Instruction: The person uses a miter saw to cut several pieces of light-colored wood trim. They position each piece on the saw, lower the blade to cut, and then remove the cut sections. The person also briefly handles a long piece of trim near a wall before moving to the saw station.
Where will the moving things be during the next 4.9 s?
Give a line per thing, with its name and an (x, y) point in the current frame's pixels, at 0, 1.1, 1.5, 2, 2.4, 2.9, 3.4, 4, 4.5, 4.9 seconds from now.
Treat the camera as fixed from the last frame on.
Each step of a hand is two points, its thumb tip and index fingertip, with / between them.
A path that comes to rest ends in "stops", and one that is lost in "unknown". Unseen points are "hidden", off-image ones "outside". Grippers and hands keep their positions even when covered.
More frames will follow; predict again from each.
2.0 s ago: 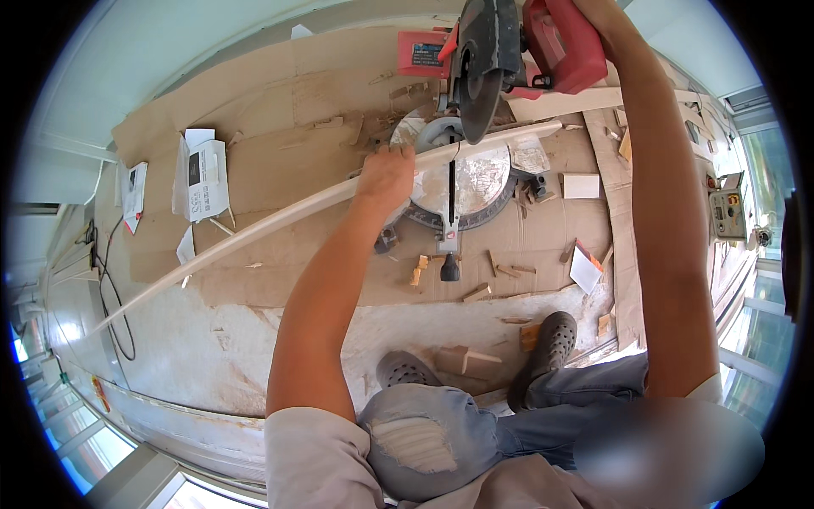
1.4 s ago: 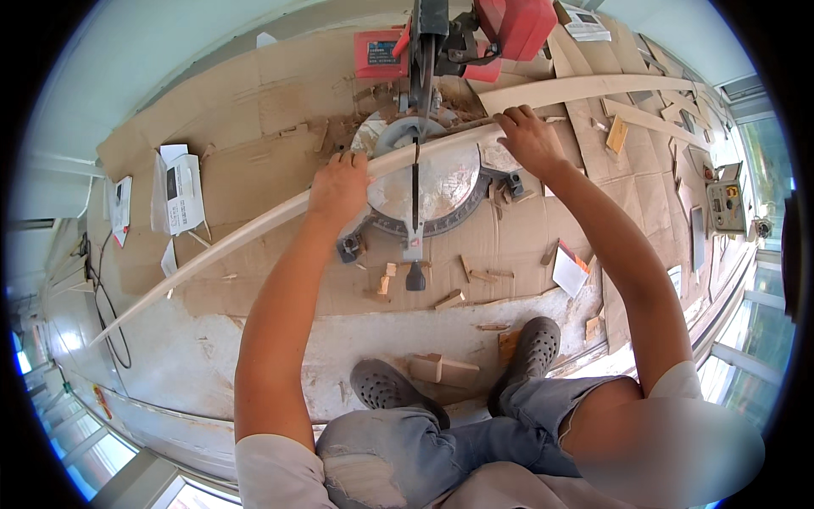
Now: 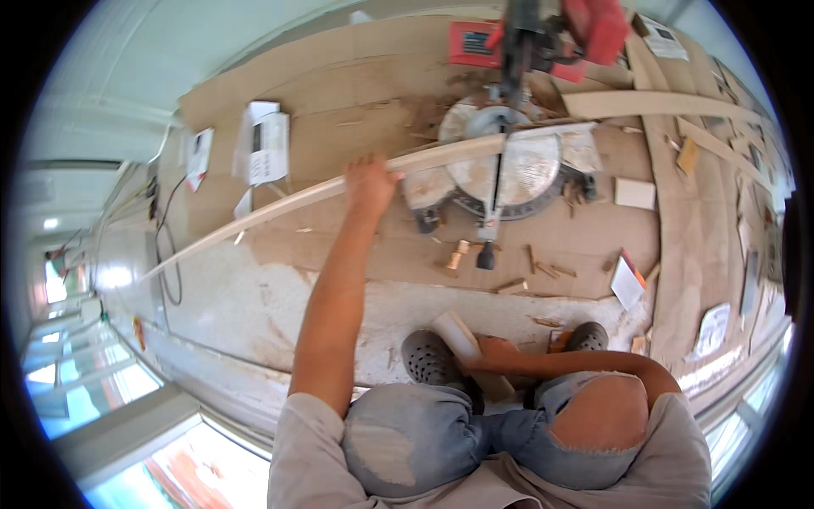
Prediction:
long light wood trim: (299, 201) (327, 187) (319, 192) (321, 190) (330, 185) (326, 190) (329, 181) (318, 185) (333, 277) (344, 311)
short wood trim offcut: (468, 350) (557, 317) (596, 283) (609, 269) (607, 284) stops
small rectangular wood block: (635, 193) (635, 193) (635, 193) (635, 193) (635, 193) (635, 193) (635, 193) (630, 202) (649, 245) (548, 320)
stacked wood scraps: (490, 379) (542, 346) (579, 309) (612, 311) (608, 305) stops
left hand: (399, 173)/(379, 164) (393, 173)/(372, 164) (387, 175)/(366, 166) (386, 177)/(366, 163) (387, 176)/(366, 160) (384, 177)/(364, 162) (374, 177)/(361, 160) (312, 197)/(309, 183) (365, 281)/(365, 264) (487, 336)/(488, 319)
right hand: (467, 369)/(479, 349) (557, 330)/(551, 317) (593, 297)/(588, 283) (612, 289)/(609, 266) (609, 300)/(606, 276) (608, 285)/(612, 272) (637, 227)/(638, 221) (631, 215)/(636, 200) (655, 259)/(653, 257) (575, 333)/(576, 316)

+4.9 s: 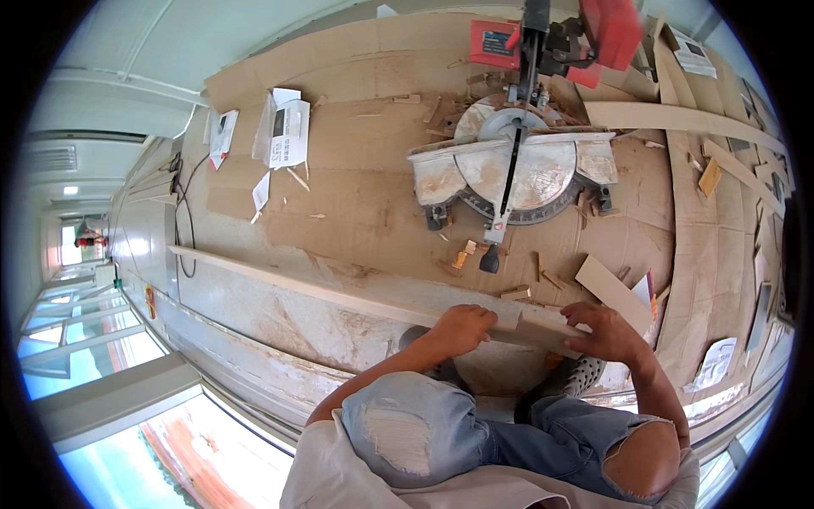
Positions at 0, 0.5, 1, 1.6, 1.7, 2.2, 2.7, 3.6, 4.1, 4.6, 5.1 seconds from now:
long light wood trim: (350, 299) (334, 302) (528, 323) (565, 274) (555, 281) (635, 275) (663, 279) (669, 174) (661, 159) (653, 156) (648, 157)
small rectangular wood block: (544, 328) (624, 350) (569, 344) (659, 278) (663, 283) (667, 312) stops
left hand: (487, 339)/(489, 321) (404, 324)/(402, 303) (467, 331)/(457, 314) (415, 293)/(408, 281) (428, 300)/(420, 289) (504, 307)/(492, 294) (480, 352)/(471, 327) (497, 278)/(489, 259) (480, 263)/(465, 242) (478, 257)/(465, 245) (474, 252)/(460, 240)
right hand: (572, 345)/(575, 328) (637, 353)/(638, 337) (591, 349)/(593, 334) (674, 288)/(678, 279) (677, 299)/(682, 290) (637, 282)/(625, 283) (710, 259)/(705, 265) (678, 177)/(682, 170) (650, 162)/(655, 153) (596, 157)/(605, 144) (591, 157)/(600, 146)

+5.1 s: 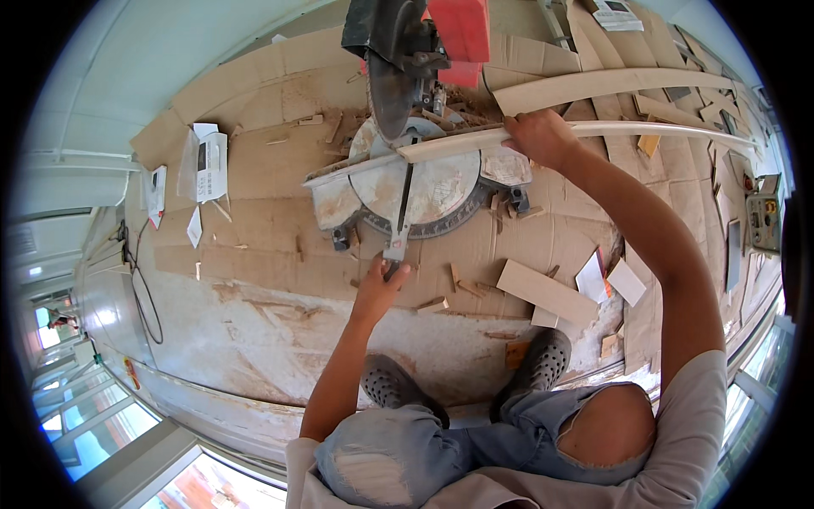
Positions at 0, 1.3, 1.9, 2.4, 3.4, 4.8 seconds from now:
long light wood trim: (572, 130) (589, 125) (574, 133) (567, 127) (578, 128) (583, 127)
red miter saw: (410, 127) (417, 116) (417, 116) (408, 124) (419, 160) (410, 157)
left hand: (403, 270)/(388, 259) (253, 329)/(257, 305) (100, 27)/outside outside (510, 10)/outside (463, 225)/(448, 172)

